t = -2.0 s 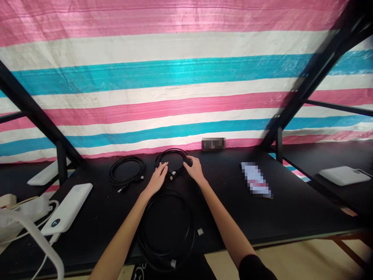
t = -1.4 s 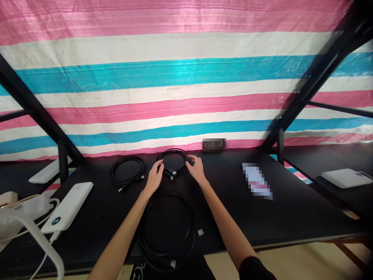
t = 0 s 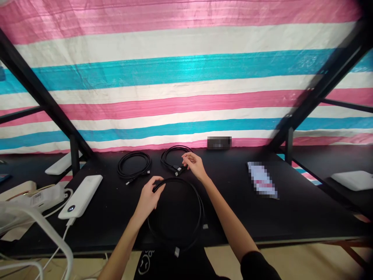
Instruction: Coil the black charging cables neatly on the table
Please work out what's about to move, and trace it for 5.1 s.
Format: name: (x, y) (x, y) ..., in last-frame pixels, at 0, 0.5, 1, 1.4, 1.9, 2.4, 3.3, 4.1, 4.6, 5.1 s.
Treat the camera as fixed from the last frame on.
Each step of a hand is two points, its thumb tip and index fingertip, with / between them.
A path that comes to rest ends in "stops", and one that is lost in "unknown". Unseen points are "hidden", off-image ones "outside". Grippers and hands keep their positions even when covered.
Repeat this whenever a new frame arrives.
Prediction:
black cable: (175, 213) (177, 168) (178, 161) (181, 173) (180, 175) (172, 165) (178, 175) (180, 163) stops
left hand: (165, 184)/(164, 182) (165, 154)/(163, 156) (159, 155)/(168, 159) (156, 157)/(171, 165) (163, 159)/(165, 168) (154, 159)/(149, 170) (162, 160)/(158, 171) (171, 166)/(166, 174) (175, 178)/(179, 178) (175, 187)/(190, 179)
right hand: (183, 158)/(182, 158) (193, 154)/(181, 154) (192, 152)/(190, 151) (190, 153)/(188, 150) (187, 156)/(187, 158) (179, 160)/(188, 165) (184, 160)/(184, 157) (193, 150)/(202, 160) (197, 150)/(204, 159) (198, 150)/(204, 159)

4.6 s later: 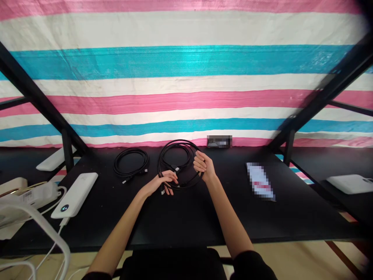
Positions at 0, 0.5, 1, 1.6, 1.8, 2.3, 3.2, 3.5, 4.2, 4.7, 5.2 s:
black cable: (180, 164) (179, 166) (177, 164) (180, 158) (177, 157) stops
left hand: (174, 179)/(178, 179) (173, 189)/(189, 180) (167, 179)/(177, 167) (166, 164)/(166, 159) (165, 162)/(163, 157) (168, 160)/(168, 159) (169, 162)/(157, 155) (165, 162)/(156, 160) (164, 163)/(158, 159) (156, 161)/(154, 155) (150, 165)/(148, 163)
right hand: (197, 151)/(204, 160) (198, 151)/(205, 160) (188, 155)/(190, 158) (185, 157)/(188, 158) (187, 156)/(188, 153) (188, 157)/(188, 154) (190, 157)/(190, 151) (191, 158)/(192, 152) (191, 158)/(192, 151) (196, 158)/(196, 152) (195, 157)/(195, 153)

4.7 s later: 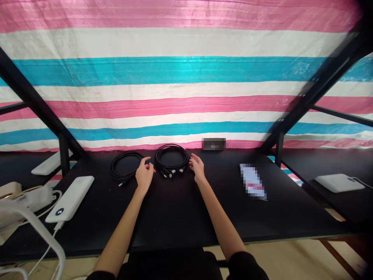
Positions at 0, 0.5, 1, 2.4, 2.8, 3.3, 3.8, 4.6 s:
black cable: (127, 166) (131, 168) (129, 158) (167, 167) (168, 170) (171, 174) stops
left hand: (152, 164)/(150, 157) (146, 168)/(145, 166) (151, 162)/(151, 159) (152, 163)/(153, 162) (148, 159)/(153, 158) (152, 159)/(159, 163) (155, 160)/(155, 170) (156, 159)/(152, 170)
right hand: (191, 160)/(191, 154) (190, 159)/(191, 155) (185, 156)/(181, 154) (179, 159)/(173, 156) (178, 160)/(172, 158) (178, 159)/(177, 155) (178, 159)/(178, 157) (185, 155)/(181, 157)

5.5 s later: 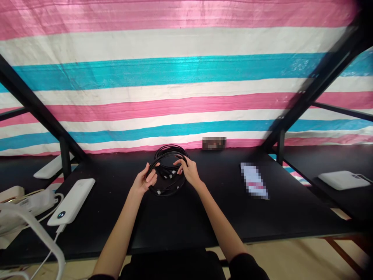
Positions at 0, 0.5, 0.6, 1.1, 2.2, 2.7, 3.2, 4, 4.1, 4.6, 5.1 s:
black cable: (167, 173) (166, 176) (166, 177) (151, 187) (191, 188) (194, 211) (231, 264) outside outside outside (181, 246)
left hand: (149, 162)/(157, 165) (152, 181)/(159, 164) (150, 183)/(155, 165) (108, 189)/(112, 178) unknown
right hand: (180, 158)/(175, 158) (181, 158)/(174, 160) (182, 158)/(175, 156) (198, 150)/(188, 148) (338, 225)/(327, 233) outside unknown

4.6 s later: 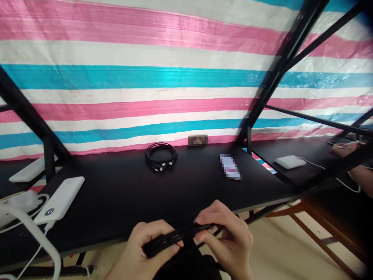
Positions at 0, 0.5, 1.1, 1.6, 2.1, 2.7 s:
black cable: (180, 235) (173, 206) (182, 186) (182, 184) (181, 206) (179, 234)
left hand: (176, 247)/(178, 241) (156, 191)/(147, 177) (166, 182)/(168, 184) (181, 195)/(187, 204) (172, 215)/(167, 233) (163, 236)/(158, 273)
right hand: (191, 227)/(194, 217) (191, 205)/(191, 206) (201, 181)/(208, 199) (204, 186)/(210, 203) (201, 183)/(200, 176) (199, 198)/(192, 195)

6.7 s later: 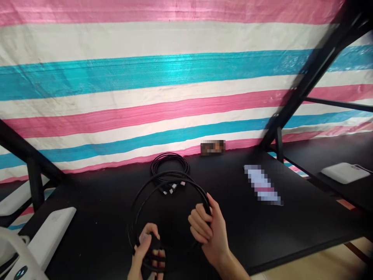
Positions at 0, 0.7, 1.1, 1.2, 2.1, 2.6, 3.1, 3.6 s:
black cable: (169, 220) (163, 191) (171, 189) (171, 191) (173, 201) (171, 204) stops
left hand: (152, 225)/(154, 233) (171, 210)/(172, 220) (165, 200)/(164, 196) (157, 191)/(156, 186) (157, 186)/(159, 189) (156, 186)/(155, 195) (154, 184)/(157, 187) (153, 184)/(158, 190)
right hand: (206, 194)/(210, 221) (183, 171)/(191, 185) (184, 170)/(194, 182) (184, 171)/(193, 182) (184, 171)/(182, 182) (182, 172)/(174, 179) (183, 173)/(173, 179) (183, 177)/(176, 184)

